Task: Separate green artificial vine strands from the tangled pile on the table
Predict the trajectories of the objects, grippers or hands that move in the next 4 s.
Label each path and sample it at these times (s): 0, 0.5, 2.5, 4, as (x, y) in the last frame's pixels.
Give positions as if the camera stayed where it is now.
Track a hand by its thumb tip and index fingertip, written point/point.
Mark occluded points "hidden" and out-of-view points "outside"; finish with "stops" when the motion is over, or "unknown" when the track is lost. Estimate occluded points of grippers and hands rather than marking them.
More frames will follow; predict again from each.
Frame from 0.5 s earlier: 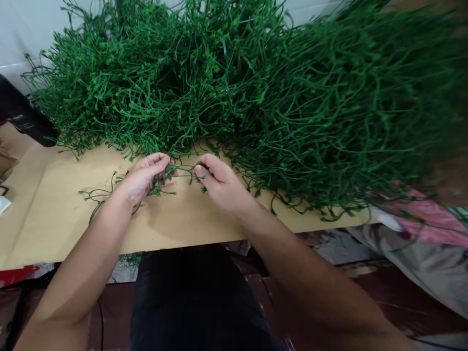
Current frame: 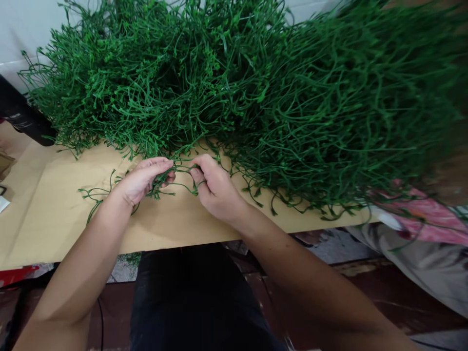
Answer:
green artificial vine strand: (190, 173) (177, 199) hidden hidden
right hand: (193, 172)/(191, 175) (180, 192)/(183, 194) unknown

